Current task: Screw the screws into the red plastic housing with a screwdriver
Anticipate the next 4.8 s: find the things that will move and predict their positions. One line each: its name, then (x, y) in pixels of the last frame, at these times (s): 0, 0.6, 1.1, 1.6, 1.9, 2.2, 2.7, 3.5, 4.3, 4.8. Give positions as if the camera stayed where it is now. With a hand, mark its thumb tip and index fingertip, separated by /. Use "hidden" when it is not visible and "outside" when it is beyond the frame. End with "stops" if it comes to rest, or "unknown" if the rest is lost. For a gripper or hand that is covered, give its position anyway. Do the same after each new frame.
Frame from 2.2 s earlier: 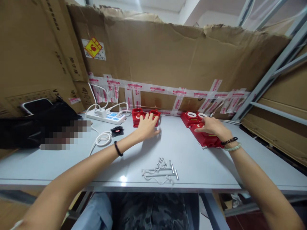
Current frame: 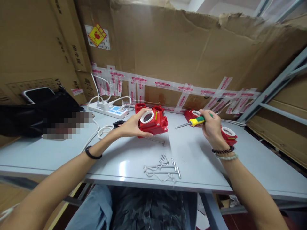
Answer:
green and yellow screwdriver: (193, 122) (190, 121) (190, 121) (189, 121) (186, 121) (184, 120) (185, 118) (195, 139) (181, 132) (181, 133)
red plastic housing with white ring: (153, 122) (152, 120) (153, 120) (152, 121) (150, 118) (148, 118) (148, 117) (151, 120) (156, 125) (157, 127)
left hand: (153, 135)/(154, 113) (152, 133)/(152, 112) (153, 134)/(153, 112) (152, 134)/(153, 113) (150, 131)/(151, 111) (148, 129)/(151, 110) (148, 129)/(151, 110) (153, 132)/(156, 111) (152, 130)/(159, 114) (154, 132)/(161, 116)
right hand: (200, 109)/(203, 114) (197, 110)/(200, 115) (197, 110)/(200, 115) (196, 111)/(199, 115) (194, 111)/(193, 120) (189, 117)/(191, 117) (192, 116)/(194, 114) (180, 118)/(180, 122) (171, 129)/(169, 132) (172, 132)/(170, 134)

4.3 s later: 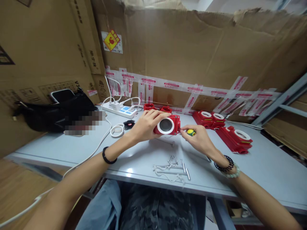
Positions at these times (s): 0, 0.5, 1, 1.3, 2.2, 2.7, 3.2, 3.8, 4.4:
green and yellow screwdriver: (192, 134) (191, 135) (181, 137) (174, 141) (229, 178) (218, 127) (195, 145) (228, 215) (228, 155)
red plastic housing with white ring: (167, 126) (169, 128) (157, 115) (157, 116) (158, 119) (162, 133) (163, 137) stops
T-shaped metal rod: (166, 142) (166, 142) (166, 141) (164, 139) (211, 180) (215, 184) stops
white string: hidden hidden hidden hidden (201, 174) (203, 179) (192, 184) (191, 192) (208, 167)
left hand: (163, 130)/(170, 115) (164, 133)/(172, 118) (156, 126)/(157, 109) (155, 127)/(158, 110) (157, 129)/(158, 113) (162, 144)/(167, 125) (165, 148)/(167, 128) stops
right hand: (181, 131)/(179, 133) (182, 134)/(180, 135) (178, 139)/(177, 139) (173, 144)/(172, 145) (236, 186)/(225, 184) (201, 122)/(199, 124) (188, 148)/(188, 150) (200, 213)/(191, 213) (214, 154)/(217, 158)

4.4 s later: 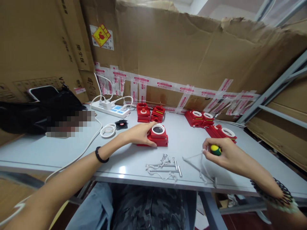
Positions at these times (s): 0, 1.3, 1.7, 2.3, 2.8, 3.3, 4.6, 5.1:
green and yellow screwdriver: (215, 151) (198, 157) (198, 170) (195, 132) (183, 128) (178, 124) (184, 127) (183, 126)
red plastic housing with white ring: (156, 135) (156, 136) (156, 136) (158, 139) (161, 139) stops
white string: (198, 163) (188, 159) (187, 167) stops
left hand: (157, 146)/(159, 127) (157, 147)/(159, 126) (157, 147)/(159, 126) (159, 150)/(164, 130) (165, 149)/(167, 132) stops
right hand: (203, 151)/(206, 154) (198, 160)/(196, 164) (198, 174)/(195, 177) (200, 105)/(203, 123) (189, 100)/(190, 115) (173, 110)/(179, 116) (184, 118)/(185, 115) (183, 120)/(183, 113)

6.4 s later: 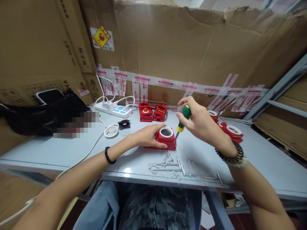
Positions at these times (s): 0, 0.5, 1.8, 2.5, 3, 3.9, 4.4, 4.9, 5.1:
green and yellow screwdriver: (182, 123) (184, 123) (183, 121) (183, 121) (184, 120) (180, 137) (180, 137) (183, 139) (175, 150)
right hand: (179, 114)/(179, 109) (179, 116)/(180, 106) (179, 121)/(182, 108) (179, 121)/(184, 107) (180, 122)/(184, 103) (174, 142)/(179, 144) (175, 141)/(179, 144) (176, 145)/(175, 147) (172, 154)/(175, 156)

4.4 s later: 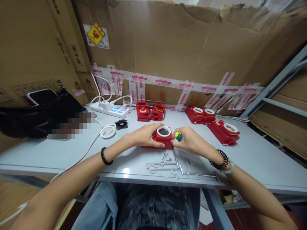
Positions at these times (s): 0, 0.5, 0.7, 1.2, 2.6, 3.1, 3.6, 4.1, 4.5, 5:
green and yellow screwdriver: (178, 136) (180, 138) (173, 149) (190, 115) (175, 113) stops
right hand: (173, 141)/(177, 143) (173, 145)/(173, 146) (169, 153)/(172, 156) (193, 89)/(196, 104) (170, 97)/(176, 108) (171, 94)/(179, 106) (177, 95)/(182, 104) (171, 98)/(180, 104) (172, 103)/(176, 104) (176, 105)/(175, 104)

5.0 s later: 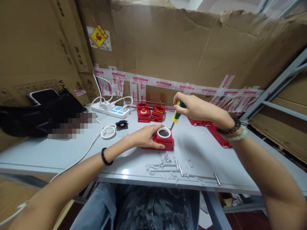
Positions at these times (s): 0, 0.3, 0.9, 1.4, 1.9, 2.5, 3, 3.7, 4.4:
green and yellow screwdriver: (177, 114) (178, 115) (177, 113) (175, 113) (176, 112) (176, 112) (177, 111) (176, 111) (192, 127)
right hand: (176, 107)/(176, 105) (177, 107)/(176, 100) (176, 111)/(174, 100) (173, 108)/(176, 102) (174, 112)/(175, 102) (173, 111)/(177, 100) (175, 114)/(177, 98) (174, 113)/(178, 101) (175, 119)/(173, 117)

